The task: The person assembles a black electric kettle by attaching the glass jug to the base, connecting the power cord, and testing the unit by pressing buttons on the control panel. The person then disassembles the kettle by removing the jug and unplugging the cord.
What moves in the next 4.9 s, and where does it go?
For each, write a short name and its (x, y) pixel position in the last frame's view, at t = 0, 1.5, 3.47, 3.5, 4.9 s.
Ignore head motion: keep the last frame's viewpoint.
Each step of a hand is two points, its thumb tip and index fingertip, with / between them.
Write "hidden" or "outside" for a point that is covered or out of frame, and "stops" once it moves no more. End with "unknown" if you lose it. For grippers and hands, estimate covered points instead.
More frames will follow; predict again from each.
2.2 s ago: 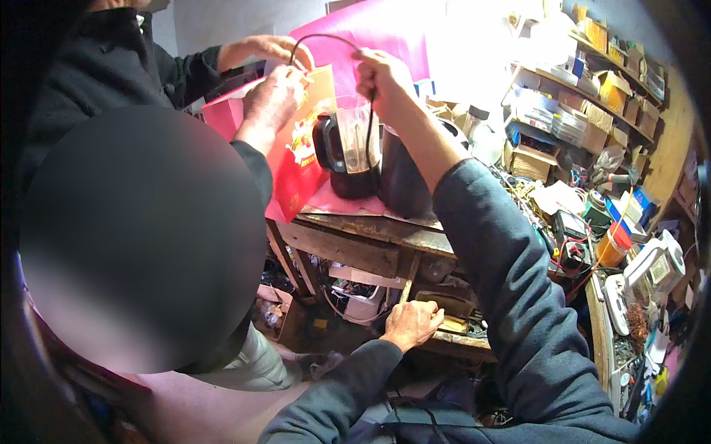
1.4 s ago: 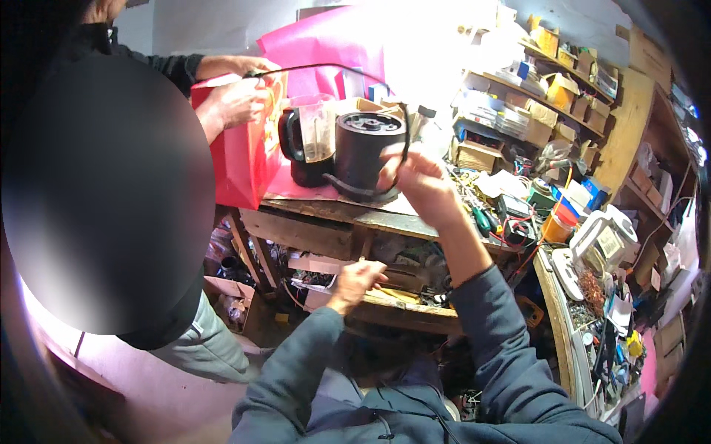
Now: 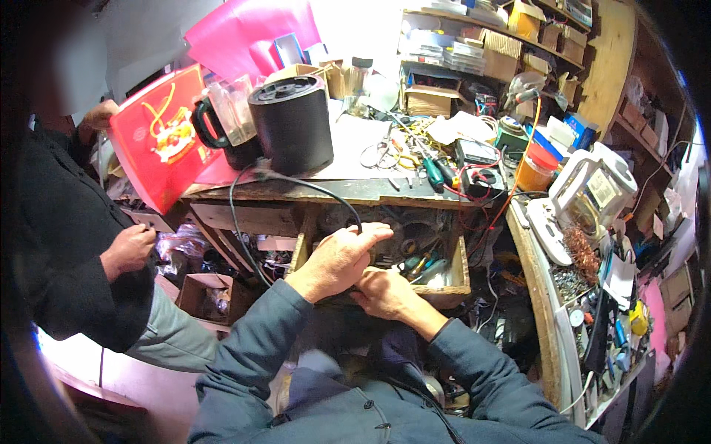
black power cord: (278, 286) (281, 318) (429, 267) (427, 266) (378, 284)
black appliance base: (292, 125) (297, 125) (323, 142) (322, 142) (314, 135)
left hand: (358, 252)/(388, 232) (267, 131)/(262, 95) (357, 118)/(324, 104) (364, 117)/(331, 102) (268, 162)/(256, 148)
right hand: (355, 296)/(359, 287) (401, 261)/(405, 247) (411, 257)/(421, 240) (411, 256)/(422, 239) (407, 256)/(403, 242)

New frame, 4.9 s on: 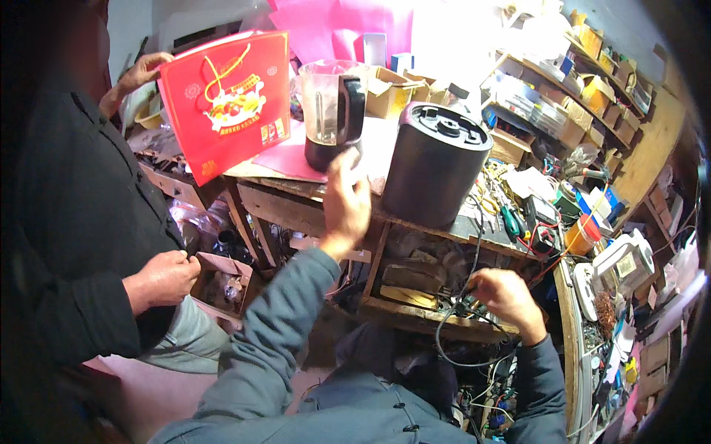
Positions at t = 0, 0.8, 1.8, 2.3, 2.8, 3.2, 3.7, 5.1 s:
black power cord: (447, 316) hidden (472, 286) stops
glass jug with black handle: (333, 114) (328, 117) (328, 137) (305, 158) (292, 165) (299, 160) (296, 163) (306, 151)
left hand: (363, 170)/(352, 152) (418, 296)/(410, 290) (407, 290)/(403, 287) (309, 167)/(301, 155) (323, 167)/(313, 165) (327, 157)/(320, 165) (319, 146)/(319, 160) (252, 217)/(267, 248)
right hand: (476, 293)/(474, 280) (321, 91)/(328, 104) (342, 198)/(346, 197) (311, 219)/(320, 199) (307, 239)/(314, 226) (315, 234)/(320, 218) (314, 234)/(323, 221) (325, 212)/(330, 192)

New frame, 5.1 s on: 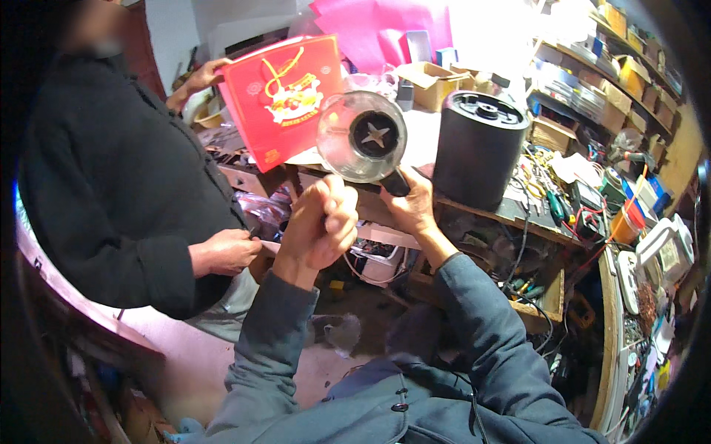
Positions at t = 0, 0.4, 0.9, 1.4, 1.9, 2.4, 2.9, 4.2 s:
glass jug with black handle: (363, 137) (382, 123) (362, 108) (378, 71) (499, 25) (506, 47) (491, 57) (484, 68)
left hand: (314, 181)/(325, 208) (436, 268)/(440, 257) (451, 277)/(446, 273) (452, 267)/(441, 268) (455, 268)/(444, 270) (457, 268)/(446, 271) (448, 266)/(438, 269) (457, 264)/(445, 267)
right hand: (381, 191)/(386, 173) (395, 176)/(400, 168) (386, 146)/(388, 136) (427, 58)/(430, 58) outside (563, 22)/(556, 11) (538, 4)/(535, 8) outside/(488, 5)

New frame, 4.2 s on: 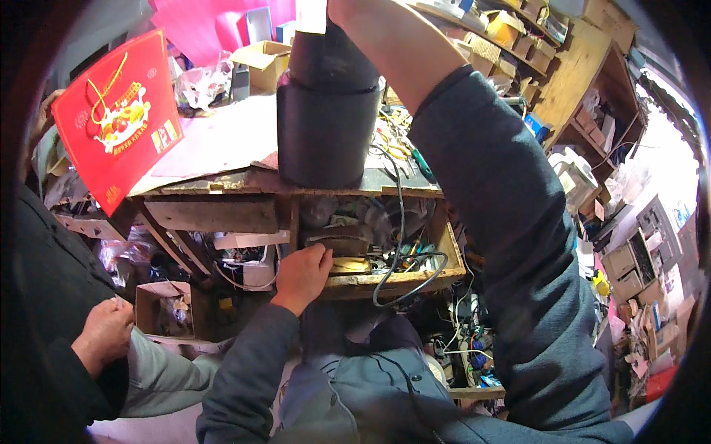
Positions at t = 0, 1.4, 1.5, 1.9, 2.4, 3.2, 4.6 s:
black power cord: (389, 270) (389, 270) (389, 270) (389, 270) (389, 270) (379, 199) (409, 262)
glass jug with black handle: (324, 33) (330, 55) (330, 55) (341, 49) (352, 32) (345, 53) (345, 53)
left hand: (330, 253)/(320, 259) (327, 258)/(315, 266) (327, 261)/(316, 269) (326, 258)/(316, 266) (328, 262)/(318, 269) (365, 247)/(367, 237) (364, 285)/(372, 274)
right hand: outside outside outside outside outside/(438, 7) (414, 221)/(410, 208) (465, 232)/(459, 219)

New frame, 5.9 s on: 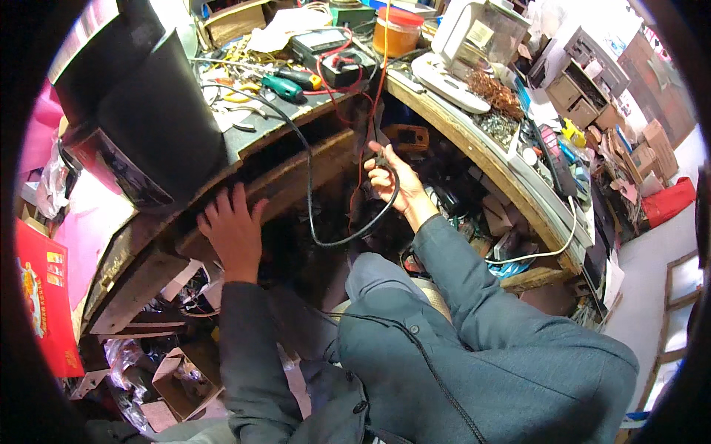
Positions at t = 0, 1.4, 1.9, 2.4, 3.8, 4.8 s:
black power cord: (311, 216) (301, 205) (298, 191) (303, 186) (328, 167) (320, 166)
left hand: (260, 201)/(236, 183) (251, 216)/(232, 173) (249, 216)/(231, 172) (249, 217)/(231, 173) (267, 217)/(245, 172) (268, 223)/(242, 175)
right hand: (391, 144)/(371, 144) (353, 146)/(369, 125) (367, 134)/(376, 126) (366, 127)/(378, 123) (373, 119)/(380, 113) (369, 114)/(367, 109)

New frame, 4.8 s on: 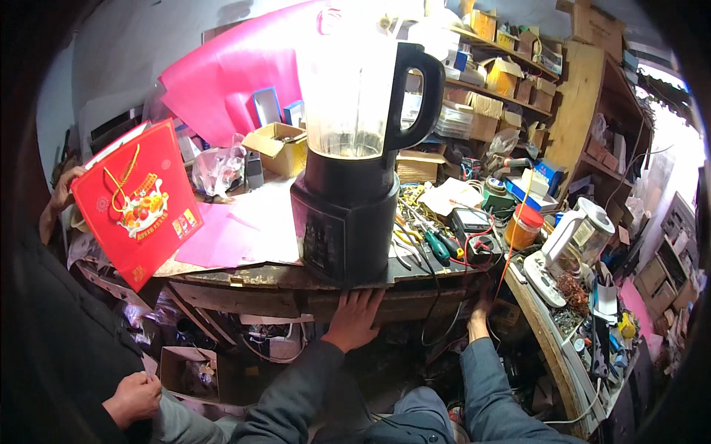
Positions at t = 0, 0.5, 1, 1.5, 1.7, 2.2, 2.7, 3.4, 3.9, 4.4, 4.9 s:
black power cord: (431, 309) (437, 306) (438, 303) (442, 299) (439, 303) (442, 305) (443, 304) (445, 299) (433, 312) (436, 306) (436, 306)
right hand: (485, 284)/(485, 279) (493, 284)/(483, 282) (491, 285)/(483, 282) (493, 287)/(484, 284) (492, 285)/(483, 283) (494, 282)/(484, 281) (494, 277)/(485, 284) (493, 278)/(480, 289) (487, 292)/(483, 289) (485, 290)/(479, 292) (471, 332)/(468, 339)

